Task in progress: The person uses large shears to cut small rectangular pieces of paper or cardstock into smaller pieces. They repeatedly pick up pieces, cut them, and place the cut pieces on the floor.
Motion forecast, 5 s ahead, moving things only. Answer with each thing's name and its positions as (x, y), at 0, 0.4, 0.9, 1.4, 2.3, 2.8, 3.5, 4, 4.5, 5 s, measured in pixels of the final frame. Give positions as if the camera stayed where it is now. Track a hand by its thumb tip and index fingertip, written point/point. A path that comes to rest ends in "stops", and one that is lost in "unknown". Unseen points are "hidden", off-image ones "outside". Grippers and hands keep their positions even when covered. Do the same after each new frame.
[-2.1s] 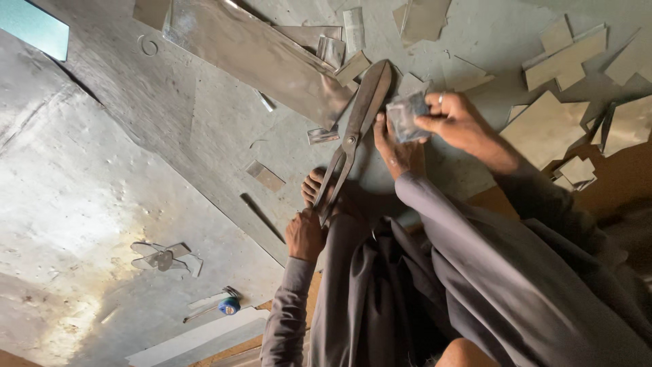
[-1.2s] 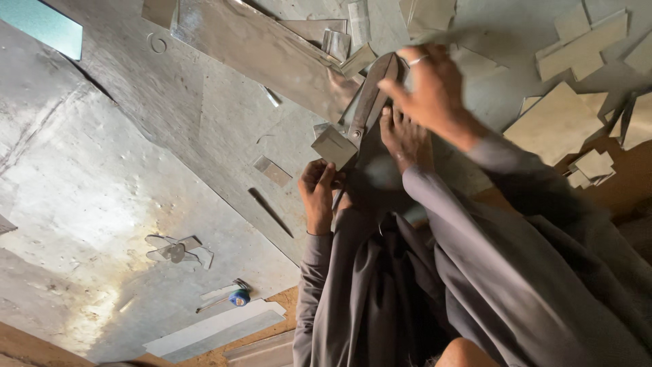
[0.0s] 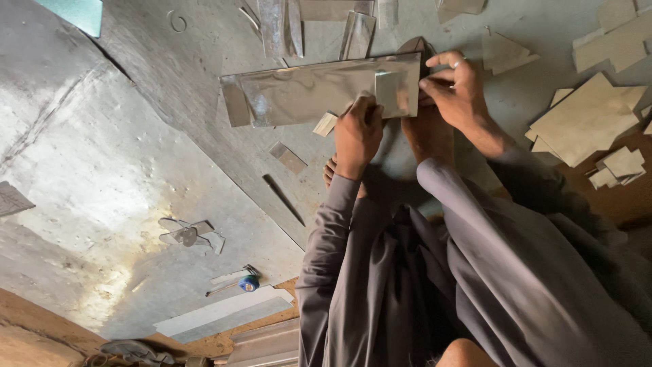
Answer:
large metal shears: (407, 51) (407, 51) (407, 51) (407, 51) (369, 126) (360, 142) (378, 117) stops
long shiny metal strip: (328, 91) (329, 89) (328, 90) (328, 90) (338, 82) (376, 25) (352, 41) (352, 39) (345, 43) (332, 51)
square metal template: (393, 94) (400, 99) (399, 98) (398, 98) (412, 96) (442, 50) (428, 86) (426, 83) (420, 83) (417, 92)
left hand: (380, 105)/(374, 103) (398, 118)/(395, 85) (396, 119)/(392, 92) (392, 119)/(393, 96) (378, 155)/(371, 126) (318, 237)/(321, 231) (335, 221)/(337, 203) (335, 210)/(325, 195) (333, 192)/(323, 199) (334, 197)/(326, 202)
right hand: (422, 81)/(429, 62) (419, 95)/(421, 72) (419, 94)/(416, 79) (418, 93)/(415, 82) (413, 100)/(428, 90) (443, 47)/(468, 35) (426, 84)/(448, 71) (422, 80)/(445, 70) (418, 83)/(443, 70) (414, 93)/(433, 91)

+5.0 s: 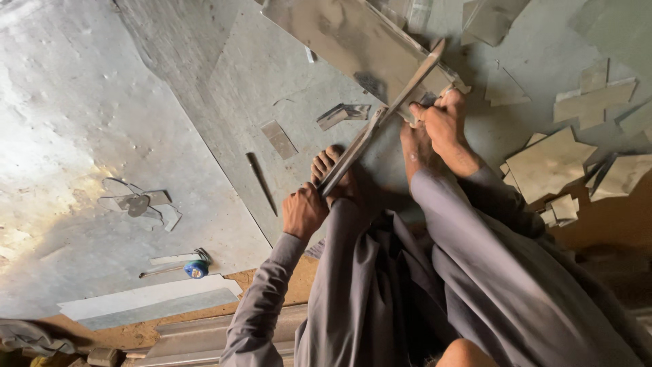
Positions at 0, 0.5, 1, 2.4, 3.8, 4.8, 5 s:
large metal shears: (378, 118) (360, 137) (378, 128) (371, 124) (407, 109) stops
square metal template: (420, 106) (445, 93) (427, 111) (433, 99) (372, 134) (409, 135) (403, 142)
small rectangular metal piece: hidden (453, 71) (420, 102) (433, 99) (489, 21) hidden hidden
left hand: (319, 194)/(310, 198) (309, 212)/(300, 214) (311, 217)/(308, 190) (313, 204)/(304, 204) (363, 142)/(359, 141) (400, 135)/(396, 121) (391, 142)/(387, 128)
right hand: (416, 107)/(435, 108) (447, 100)/(452, 87) (431, 111)/(454, 103) (441, 108)/(439, 88) (477, 43)/(518, 14) (426, 125)/(419, 117) (418, 127)/(408, 119)

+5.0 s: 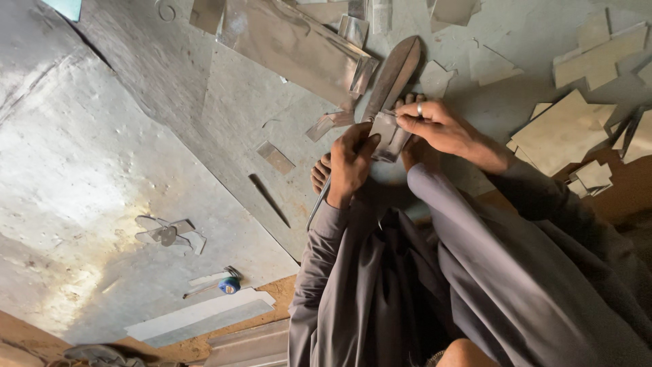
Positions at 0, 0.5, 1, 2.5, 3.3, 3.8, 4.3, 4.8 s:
square metal template: (388, 137) (385, 132) (386, 134) (331, 127) (334, 130) (361, 138) (379, 152) (393, 154)
left hand: (375, 138)/(370, 125) (371, 136)/(371, 125) (374, 138)/(373, 132) (327, 141)/(319, 134) (320, 139)/(314, 119) (346, 147)/(343, 153) (379, 171)/(365, 129) (387, 170)/(379, 129)
right hand: (401, 119)/(392, 112) (406, 118)/(401, 102) (404, 124)/(400, 113) (352, 125)/(348, 113) (339, 110)/(334, 107) (377, 134)/(384, 131) (389, 152)/(404, 150) (411, 157)/(411, 142)

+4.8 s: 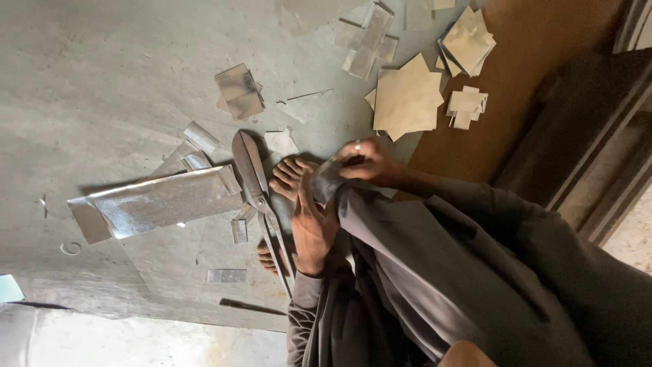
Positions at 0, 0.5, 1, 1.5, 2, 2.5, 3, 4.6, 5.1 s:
large metal shears: (262, 204) (262, 204) (262, 204) (262, 204) (262, 204) (262, 204) (262, 204) (177, 271) (142, 274)
square metal template: (326, 180) (424, 132) (405, 54) (374, 43) (359, 25) (386, 22) hidden hidden hidden
small rectangular metal piece: hidden hidden hidden hidden hidden hidden hidden (279, 68) (250, 154)
thin dark metal scribe: (252, 307) (252, 307) (252, 307) (252, 307) (252, 307) (252, 307) (252, 307) (224, 254) (227, 256)
small curved metal template: hidden hidden hidden hidden hidden hidden hidden (279, 103) (267, 111)
left hand: (328, 196)/(298, 171) (284, 226)/(269, 221) (287, 219)/(277, 214) (287, 219)/(278, 217) (274, 216)/(264, 207) (233, 319)/(214, 313) (202, 350)/(176, 345) (242, 241)/(238, 252) (229, 257)/(222, 260)
right hand: (343, 173)/(338, 161) (434, 132)/(436, 128) (421, 52)/(424, 47) (388, 41)/(395, 37) (373, 21)/(377, 20) (407, 10)/(411, 14) (338, 41)/(334, 42) (282, 55)/(293, 53) (270, 127)/(266, 119)

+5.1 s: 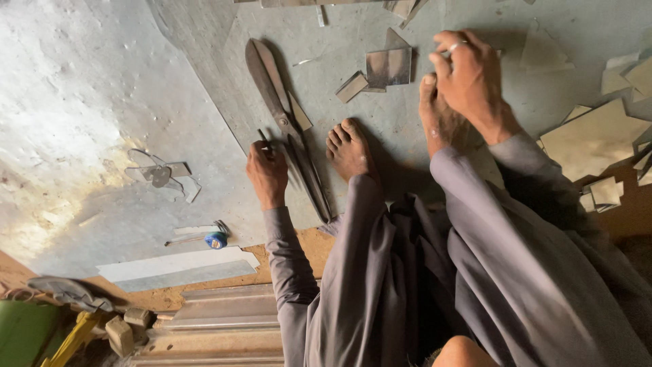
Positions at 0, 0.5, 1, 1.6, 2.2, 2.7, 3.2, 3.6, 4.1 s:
small rectangular metal piece: (388, 66) (395, 66) (327, 76) (380, 66) (380, 65) (379, 65) stops
thin dark metal scribe: (267, 146) (374, 73) (300, 88) (356, 75) (357, 77) (362, 76) stops
small curved metal template: (440, 38) (420, 37) (402, 37) (422, 46) (388, 64) (382, 69) stops
left hand: (275, 149)/(266, 146) (389, 88)/(366, 48) (317, 87)/(311, 93) (370, 85)/(352, 58) (371, 92)/(353, 60) (372, 90)/(361, 60) (370, 91)/(361, 64) (372, 89)/(364, 63) (374, 87)/(366, 63)
right hand: (435, 56)/(438, 45) (452, 65)/(464, 45) (408, 57)/(398, 38) (414, 64)/(438, 36) (401, 67)/(413, 61) (400, 84)/(395, 64) stops

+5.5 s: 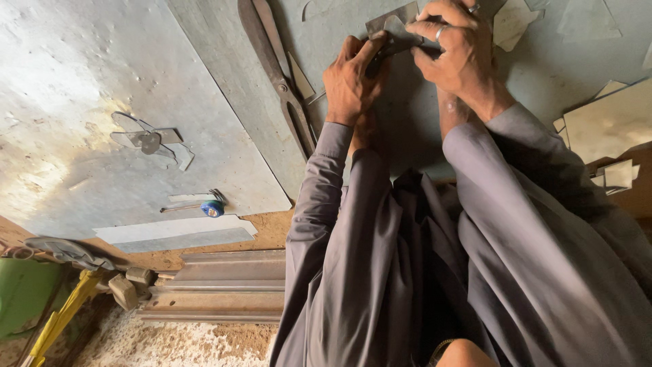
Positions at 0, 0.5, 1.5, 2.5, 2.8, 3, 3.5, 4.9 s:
small rectangular metal piece: (393, 28) (394, 28) (398, 26) hidden hidden hidden (406, 26) (401, 35)
thin dark metal scribe: (375, 59) (377, 62) (311, 87) (399, 16) (395, 15) (397, 16) (355, 9) (369, 124)
small curved metal template: (397, 33) (398, 32) (400, 28) hidden hidden hidden (410, 24) (402, 39)
left hand: (387, 62)/(383, 32) (387, 64)/(384, 33) (293, 52)/(316, 74) (429, 37)/(423, 27) (425, 36)/(420, 26) (423, 33)/(415, 28) (398, 14)/(387, 14) (388, 92)/(380, 92)
right hand: (421, 51)/(414, 35) (424, 53)/(415, 36) (398, 66)/(392, 39) (392, 74)/(402, 66) (392, 74)/(403, 70) (393, 71)/(401, 67) (392, 69)/(401, 56) (401, 70)/(398, 48)

